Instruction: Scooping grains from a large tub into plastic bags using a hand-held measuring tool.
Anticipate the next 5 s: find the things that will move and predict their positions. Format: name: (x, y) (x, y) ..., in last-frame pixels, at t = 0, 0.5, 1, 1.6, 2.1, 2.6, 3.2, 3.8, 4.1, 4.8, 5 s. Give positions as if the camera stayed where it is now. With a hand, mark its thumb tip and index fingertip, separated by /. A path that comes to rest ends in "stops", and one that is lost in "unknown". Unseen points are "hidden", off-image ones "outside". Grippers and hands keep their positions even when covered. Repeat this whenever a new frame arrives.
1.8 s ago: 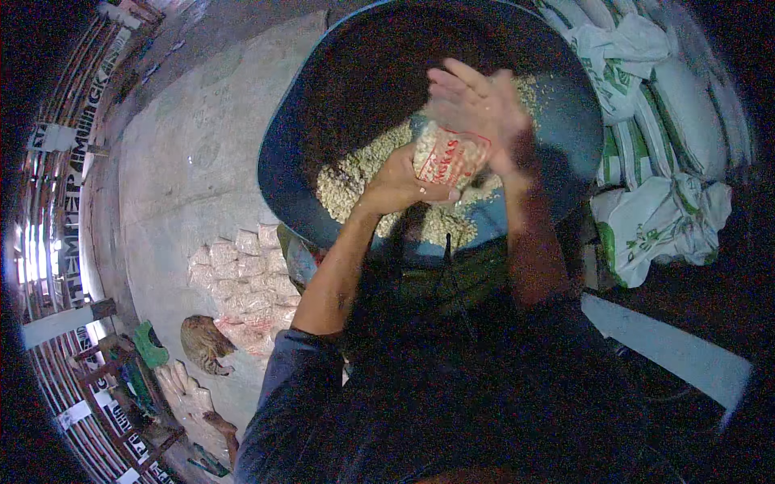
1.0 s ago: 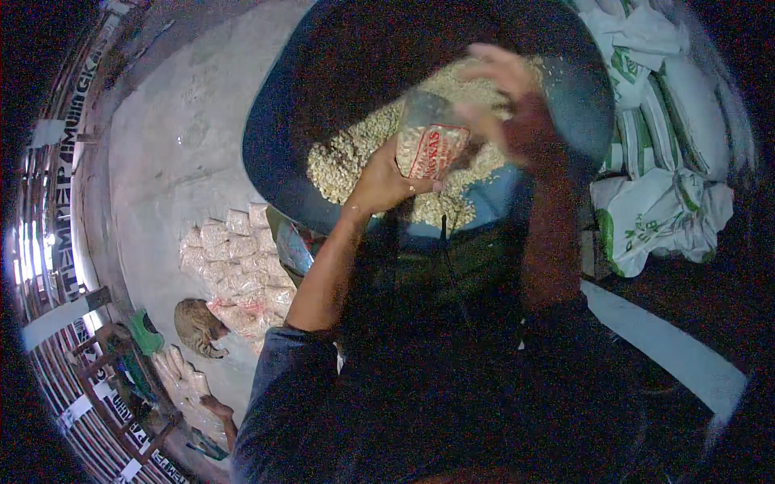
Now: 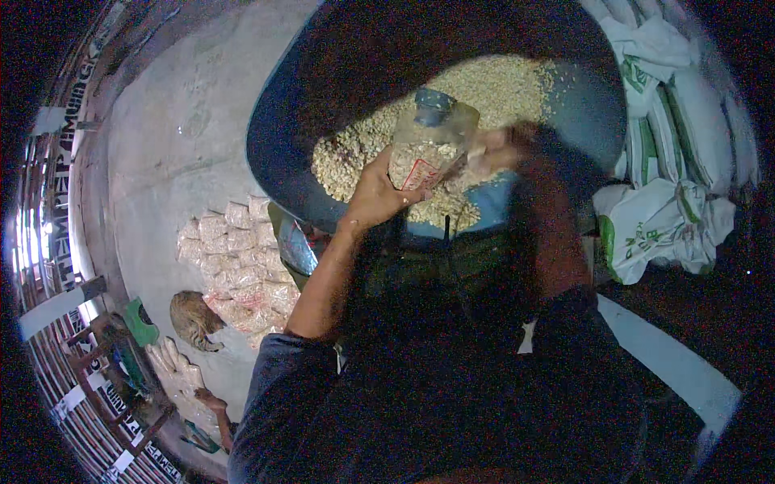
clear plastic bag with red print: (427, 157) (436, 160) (435, 152) (462, 158) (463, 172) (245, 341) (270, 364) hidden hidden hidden hidden
clear plastic bag with red print: (295, 243) (295, 243) (295, 243) (295, 243) (295, 243) (295, 243) (295, 243) (295, 243) (291, 244) (357, 180) (353, 194)
left hand: (430, 191)/(412, 146) (445, 195)/(435, 145) (447, 183)/(437, 134) (463, 107)/(460, 124) (447, 158)/(456, 139) (225, 350)/(225, 341) (263, 365)/(261, 361) (285, 270)/(291, 268) (283, 250)/(269, 233) (323, 190)/(326, 190) (327, 200)/(326, 202)
right hand: (476, 162)/(467, 151) (472, 148)/(449, 127) (484, 149)/(473, 137) (500, 95)/(487, 87) (484, 146)/(469, 138) (450, 132)/(450, 112) (487, 140)/(487, 119) (340, 210)/(340, 193) (314, 229)/(310, 223) (425, 100)/(423, 98) (429, 119)/(435, 112)

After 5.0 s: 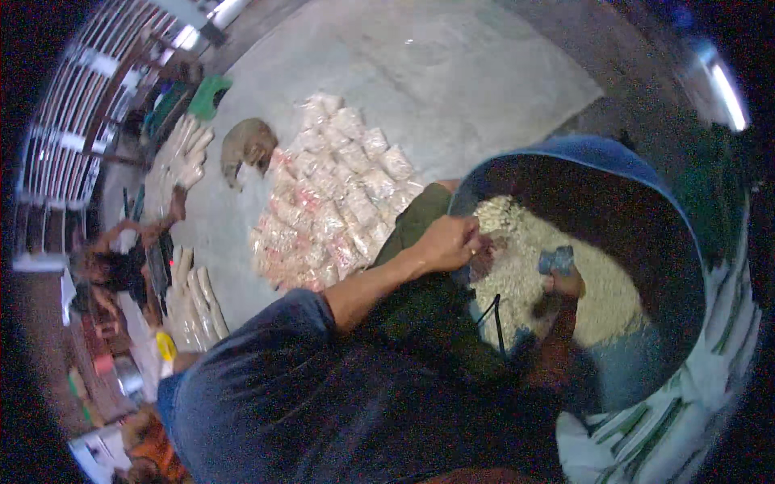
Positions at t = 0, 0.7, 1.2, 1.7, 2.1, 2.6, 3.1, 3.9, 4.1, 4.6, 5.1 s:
clear plastic bag with red print: (492, 254) (532, 318) (538, 315) (501, 265) (522, 294) (520, 316) (535, 274) (505, 276) (508, 276) (517, 276) hidden
gray plastic funnel: (556, 261) (574, 277) (566, 287) (550, 288) (546, 300) (540, 307) (538, 215) (463, 235) (466, 242) (475, 226) (542, 276)
translucent measuring cup: (568, 280) (568, 280) (568, 280) (568, 280) (568, 280) (568, 280) (568, 280) (586, 282) (542, 241) (561, 252) (597, 303)
left hand: (476, 236)/(472, 235) (540, 296)/(540, 297) (543, 305)/(538, 307) (491, 233)/(486, 225) (543, 279)/(539, 273) (536, 298)/(539, 294) (558, 280)/(559, 254) (495, 279)/(496, 240) (496, 281)/(495, 240) (508, 272)/(506, 237) (544, 298)/(562, 272)
right hand: (559, 260)/(565, 260) (551, 304)/(571, 297) (548, 318)/(571, 311) (548, 322)/(563, 318) (552, 340)/(595, 318) (538, 330)/(586, 322) (576, 306)/(598, 302) (566, 263)/(590, 267) (534, 240)/(549, 239) (562, 273)/(557, 264) (582, 314)/(619, 302)

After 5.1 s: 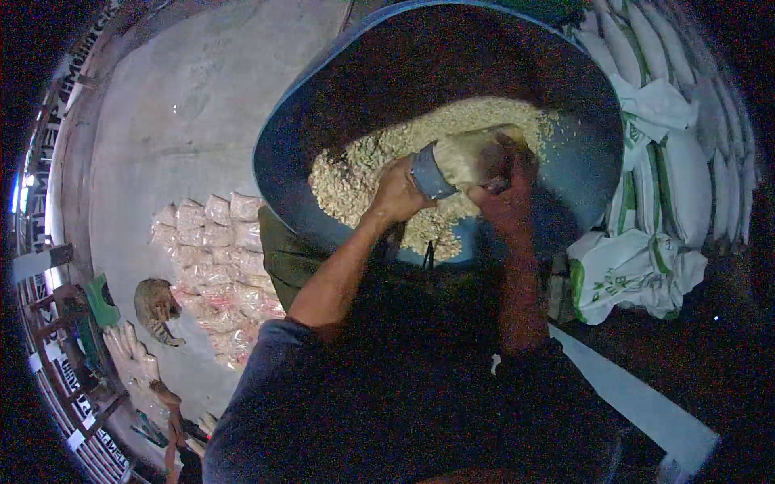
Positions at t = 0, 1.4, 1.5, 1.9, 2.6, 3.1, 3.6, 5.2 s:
clear plastic bag with red print: hidden hidden hidden hidden (454, 188) (449, 218) (471, 212) (216, 322)
gray plastic funnel: (430, 172) (408, 149) (423, 156) (418, 159) (381, 93) (431, 153) stops
translucent measuring cup: (481, 157) (456, 196) stops
left hand: (436, 195)/(430, 160) (448, 193)/(428, 139) (451, 197)/(431, 145) (465, 212)/(447, 158) (448, 147)/(389, 98) (464, 203)/(454, 180) (469, 192)/(468, 182) (195, 327)/(197, 323)
right hand: (476, 179)/(501, 136) (485, 172)/(476, 172) (505, 156)/(495, 157) (502, 150)/(501, 137) (475, 172)/(469, 165) (483, 189)/(469, 180) (495, 182)/(482, 174) (490, 189)/(500, 169)

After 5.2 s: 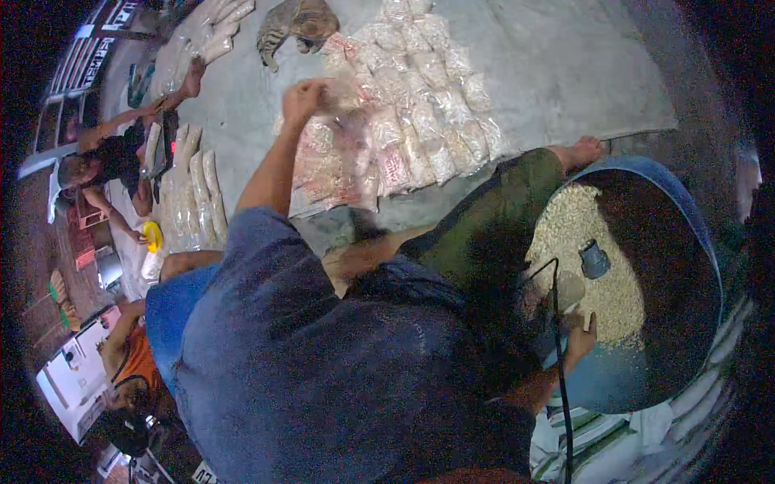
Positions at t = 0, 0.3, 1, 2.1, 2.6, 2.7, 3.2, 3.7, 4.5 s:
clear plastic bag with red print: (341, 103) (304, 112) hidden hidden hidden hidden hidden hidden hidden
left hand: (322, 80)/(324, 81) (298, 106)/(294, 115) (455, 136)/(449, 135) (495, 281)/(510, 291) (434, 221)/(439, 225) (388, 203)/(392, 205) (404, 178)/(410, 182) (333, 190)/(335, 189) (464, 173)/(464, 170)
right hand: (579, 312)/(592, 312) (594, 322)/(606, 320) (563, 293)/(565, 287) (546, 292)/(544, 278) (539, 254)/(533, 236) (516, 239)/(508, 234) (605, 345)/(605, 332) (598, 338)/(608, 347) (469, 355)/(467, 351)

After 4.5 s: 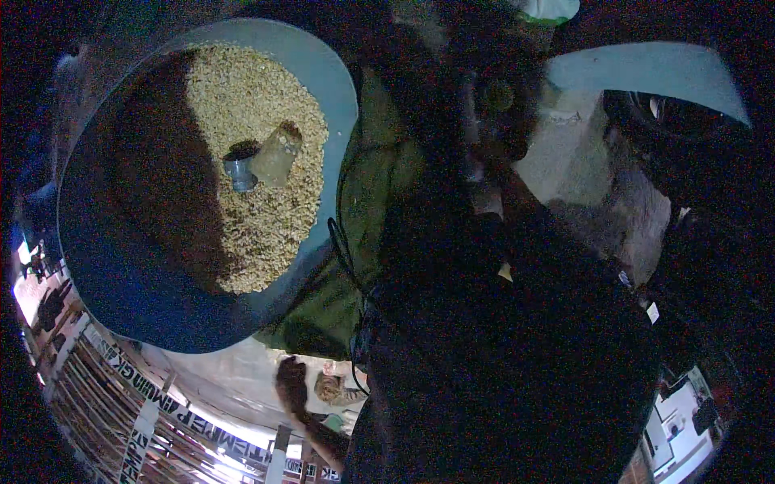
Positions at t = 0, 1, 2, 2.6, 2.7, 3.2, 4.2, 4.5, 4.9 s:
stack of long clear plastic bags: (484, 194) (438, 145) (341, 170) (357, 158) (341, 171) (339, 177) (225, 392) (224, 391) (264, 364)
long clear plastic bag: hidden hidden (489, 144) (473, 152) (393, 100) (477, 127) (237, 149) (209, 178) (196, 281)
left hand: (301, 362)/(301, 358) (443, 170)/(452, 152) (208, 218)/(211, 205) (283, 175)/(278, 169) (272, 175)/(267, 170) (273, 208)/(276, 198) (227, 408)/(231, 407) (225, 378)/(231, 378) (283, 362)/(280, 351)
right hand: (457, 146)/(458, 140) (456, 120)/(453, 111) (485, 74)/(489, 64) (420, 128)/(417, 115) (446, 112)/(444, 107) (456, 83)/(467, 70) (214, 105)/(215, 67) (183, 145)/(186, 124) (173, 266)/(171, 252)

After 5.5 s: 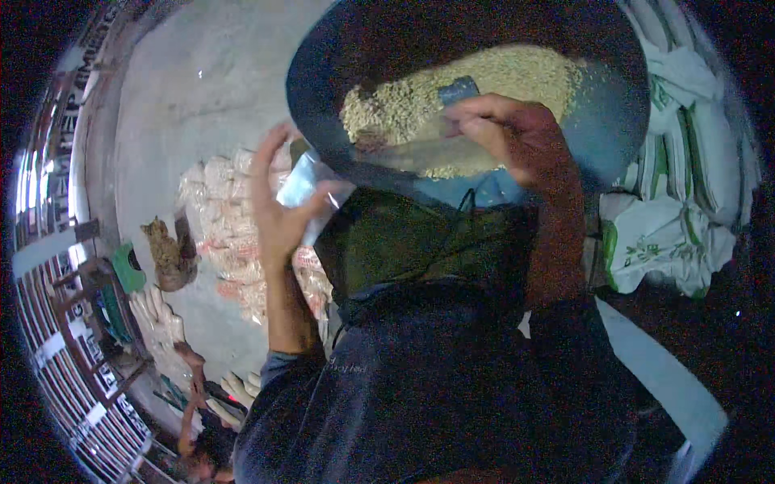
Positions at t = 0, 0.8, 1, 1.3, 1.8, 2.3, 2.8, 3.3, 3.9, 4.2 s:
gray plastic funnel: (459, 93) (439, 91) (458, 78) (484, 88) (510, 98) (535, 121) (523, 124) (406, 40) (337, 156) (342, 164)
translucent measuring cup: hidden hidden hidden hidden hidden hidden hidden (479, 120) (505, 148) (418, 123)
stack of long clear plastic bags: (312, 188) (366, 160) stops
long clear plastic bag: (418, 151) (339, 136) (373, 132) (441, 133) (412, 102) (481, 140) (475, 159) (440, 118) (402, 200) (404, 198)
left hand: (327, 176)/(294, 141) (336, 145)/(338, 139) (375, 124)/(373, 116) (464, 114)/(461, 117) (410, 96)/(404, 93) (493, 109)/(493, 103) (497, 131)/(502, 100) (449, 91)/(420, 48) (378, 188)/(349, 162) (381, 192)/(352, 166)
right hand: (468, 121)/(456, 113) (445, 93)/(441, 93) (462, 91)/(458, 86) (476, 120)/(494, 104) (513, 120)/(523, 110) (536, 141)/(561, 113) (507, 143)/(542, 106) (487, 128)/(505, 115) (487, 134)/(491, 123) (429, 122)/(422, 118)

